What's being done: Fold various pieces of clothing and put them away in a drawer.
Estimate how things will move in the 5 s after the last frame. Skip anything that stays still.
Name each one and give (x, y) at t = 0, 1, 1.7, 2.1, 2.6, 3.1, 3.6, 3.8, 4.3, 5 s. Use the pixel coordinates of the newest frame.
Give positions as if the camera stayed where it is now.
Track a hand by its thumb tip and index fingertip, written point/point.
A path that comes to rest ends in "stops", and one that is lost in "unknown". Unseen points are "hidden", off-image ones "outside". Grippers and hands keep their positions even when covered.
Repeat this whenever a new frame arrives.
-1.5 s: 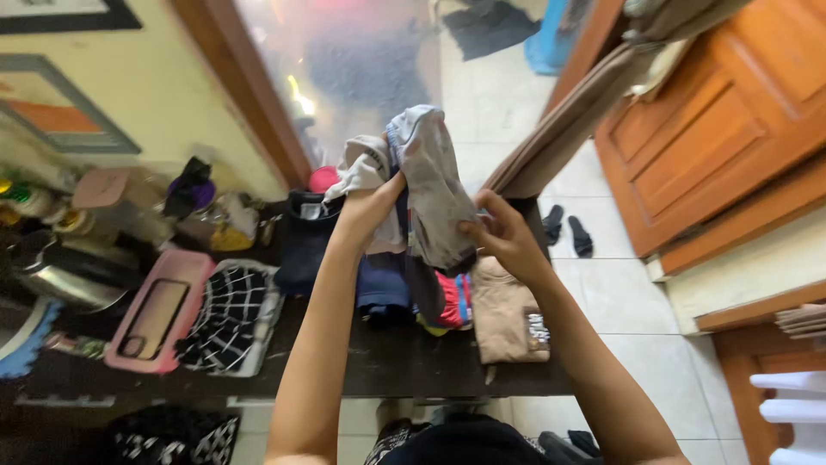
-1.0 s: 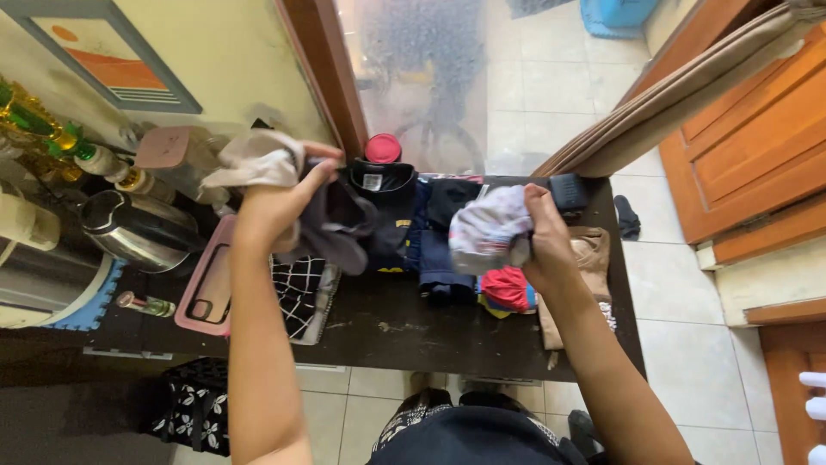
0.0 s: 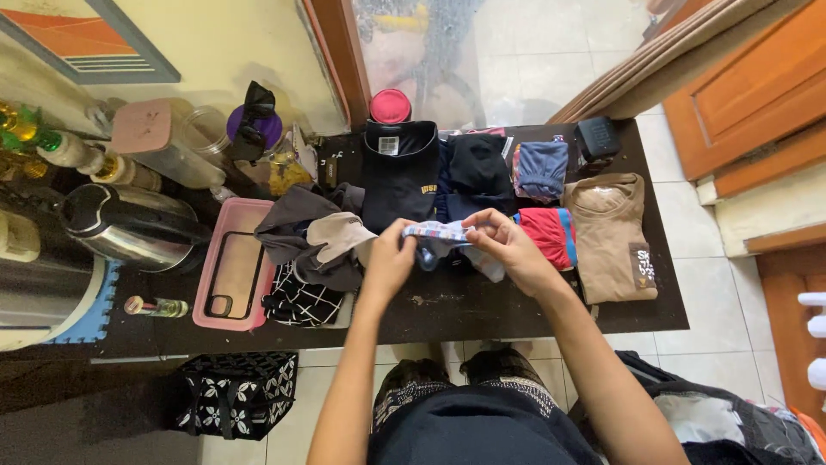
blue patterned briefs: (449, 243) (472, 237) (472, 266) (447, 239) (443, 242) (432, 234) (420, 267) (414, 253) (428, 310) (438, 295)
left hand: (411, 233)/(417, 227) (425, 231)/(442, 231) (397, 288)/(400, 287) (388, 258)/(396, 247) (364, 242)/(366, 231) (369, 250)/(371, 243) (358, 260)/(346, 257) (360, 283)/(358, 258) (380, 334)/(386, 324) (398, 282)/(376, 263)
right hand: (469, 237)/(465, 226) (538, 229)/(512, 224) (532, 225)/(518, 223) (513, 239)/(519, 237) (525, 257)/(538, 269) (508, 235)/(508, 230) (478, 254)/(487, 235) (469, 273)/(466, 249) (480, 324)/(469, 317) (482, 288)/(500, 276)

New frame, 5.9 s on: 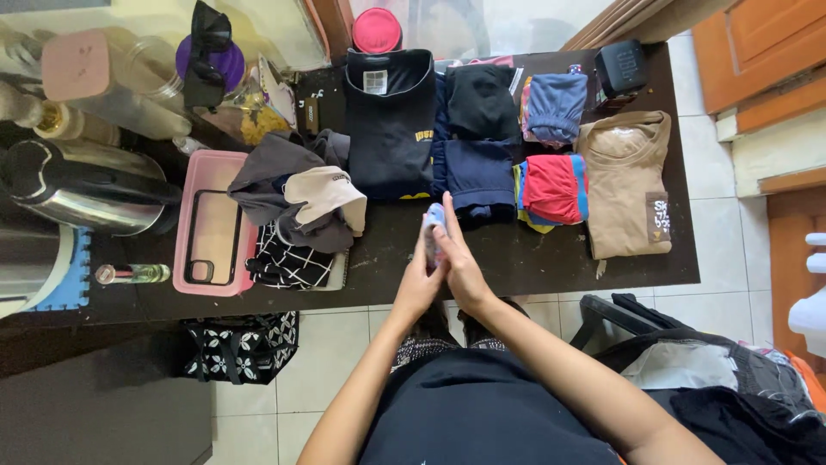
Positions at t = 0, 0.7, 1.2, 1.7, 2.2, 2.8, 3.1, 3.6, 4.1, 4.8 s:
blue patterned briefs: (434, 232) (478, 228) (530, 226) (583, 126) (560, 101) (543, 108) (542, 108) (535, 109) (557, 99) (559, 160)
slate blue folded garment: (556, 106) (556, 106) (556, 106) (556, 106) hidden hidden hidden (526, 133) (582, 93) (571, 180)
left hand: (446, 252)/(429, 221) (469, 238)/(470, 202) (528, 226)/(514, 188) (554, 157)/(528, 129) (548, 156)/(535, 130) (515, 169)/(515, 149) (494, 183)/(496, 164) (483, 199)/(490, 183) (499, 202)/(507, 188) (520, 113)/(534, 102)
right hand: (445, 228)/(449, 197) (498, 237)/(493, 205) (567, 214)/(549, 201) (595, 138)/(614, 121) (564, 110)/(585, 119) (535, 117)/(537, 84) (528, 136)/(541, 82) (540, 138)/(535, 81) (562, 120)/(575, 87) (587, 193)/(572, 145)

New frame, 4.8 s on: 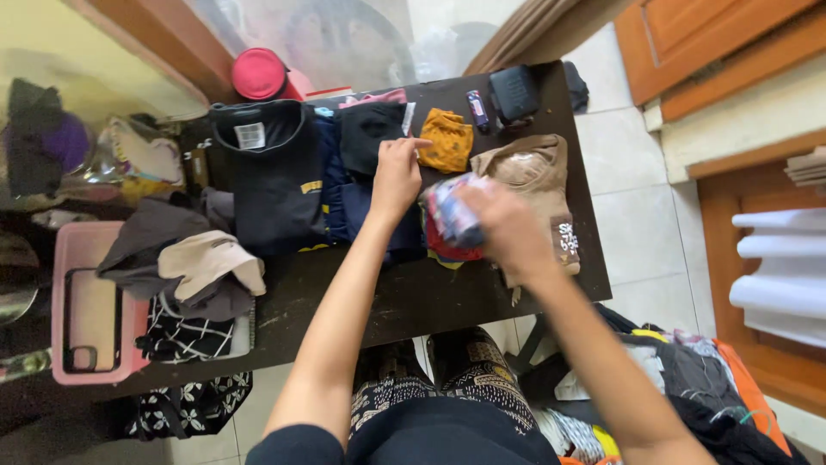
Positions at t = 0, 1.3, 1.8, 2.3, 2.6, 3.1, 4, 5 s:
dark gray briefs: (155, 252) (155, 252) (155, 252) (155, 252) (155, 252) (155, 252) (185, 261) (76, 337)
beige sock: (212, 262) (212, 262) (212, 262) (212, 262) (212, 262) (212, 262) (271, 287) outside
mustard orange folded garment: (447, 139) (465, 235) (449, 225) (443, 215) (442, 227) (450, 248) stops
slate blue folded garment: (465, 227) hidden hidden hidden hidden hidden (413, 324) (413, 324)
left hand: (415, 156)/(426, 144) (459, 237)/(433, 207) (450, 248)/(437, 213) (455, 231)/(437, 196) (457, 241)/(438, 200) (369, 258)/(351, 222) (197, 295)/(183, 292) outside
right hand: (484, 236)/(461, 192) (526, 221)/(500, 207) (462, 234)/(457, 208) (460, 218)/(456, 193) (461, 225)/(460, 196) (417, 235)/(419, 203) (312, 299)/(302, 279) (233, 278)/(234, 265)

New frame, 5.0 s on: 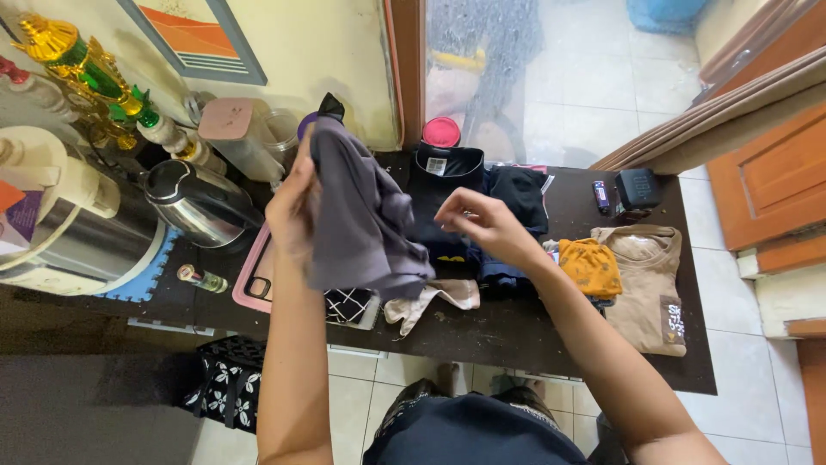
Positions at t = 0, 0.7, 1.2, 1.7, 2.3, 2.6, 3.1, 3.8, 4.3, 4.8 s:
dark gray briefs: (361, 220) (397, 198) (438, 194) (435, 221) (415, 193) (399, 201) (370, 242) (391, 270) (410, 304) (411, 307)
left hand: (307, 162)/(329, 124) (342, 174)/(301, 117) (332, 258)/(327, 188) (298, 197)/(316, 200) (301, 213)/(290, 210) (263, 209)/(259, 203) (189, 243)/(201, 243) (295, 260)/(296, 253) (321, 356)/(323, 349) (400, 298)/(395, 283)
right hand: (445, 224)/(439, 222) (479, 186)/(475, 170) (578, 122)/(550, 91) (546, 151)/(535, 159) (542, 198)/(532, 184) (523, 157)/(537, 146) (518, 196)/(536, 192) (481, 235)/(482, 227) (503, 307)/(502, 302) (497, 324)/(483, 304)

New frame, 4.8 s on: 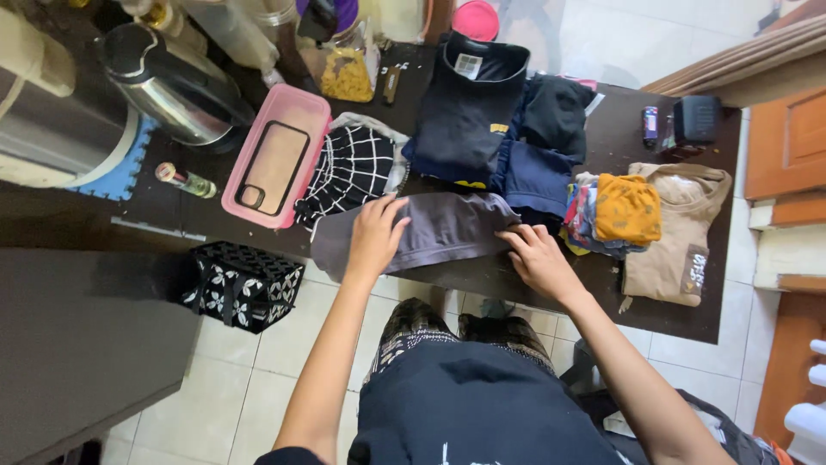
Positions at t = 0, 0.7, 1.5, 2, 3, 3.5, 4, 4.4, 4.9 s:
dark gray briefs: (419, 232) (428, 223) (460, 202) (484, 161) (512, 184) (500, 191) (545, 171) stops
left hand: (408, 221)/(404, 204) (424, 207)/(417, 222) (420, 175)/(438, 176) (459, 173)/(449, 151) (465, 145)/(457, 116) (483, 192)/(496, 188) (546, 172)/(539, 147) (541, 172)/(515, 131) (559, 247)/(557, 231)
right hand: (511, 258)/(500, 236) (511, 254)/(515, 218) (506, 204)/(497, 178) (522, 180)/(556, 130) (524, 175)/(521, 166) (521, 188)/(518, 171) (585, 176)/(605, 143) (613, 211)/(623, 187) (589, 227)/(614, 186)

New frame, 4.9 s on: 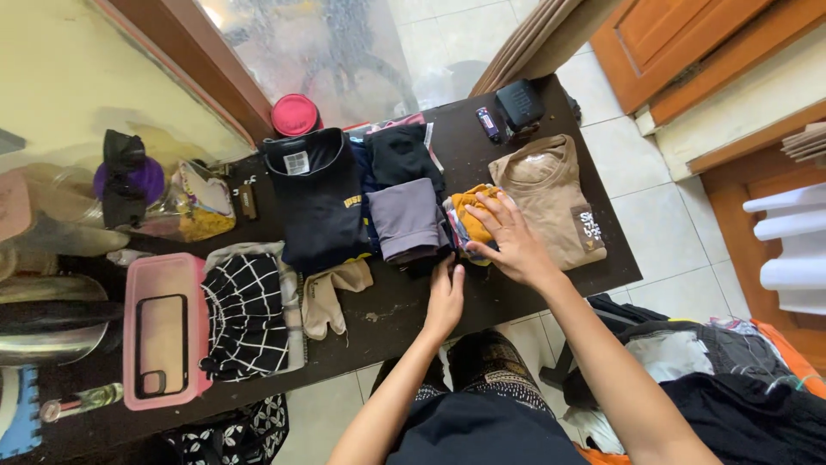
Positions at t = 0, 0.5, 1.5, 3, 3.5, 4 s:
mustard orange folded garment: (478, 214) (481, 217) (521, 281) outside outside outside
slate blue folded garment: hidden (469, 242) (519, 310) outside outside outside
red folded underwear stack: (457, 230) (456, 234) (486, 293) hidden hidden hidden
left hand: (464, 270)/(457, 255) (458, 256)/(465, 250) (469, 270)/(482, 278) outside outside outside
right hand: (467, 251)/(469, 205) (481, 234)/(476, 217) (542, 297)/(528, 280) outside outside outside

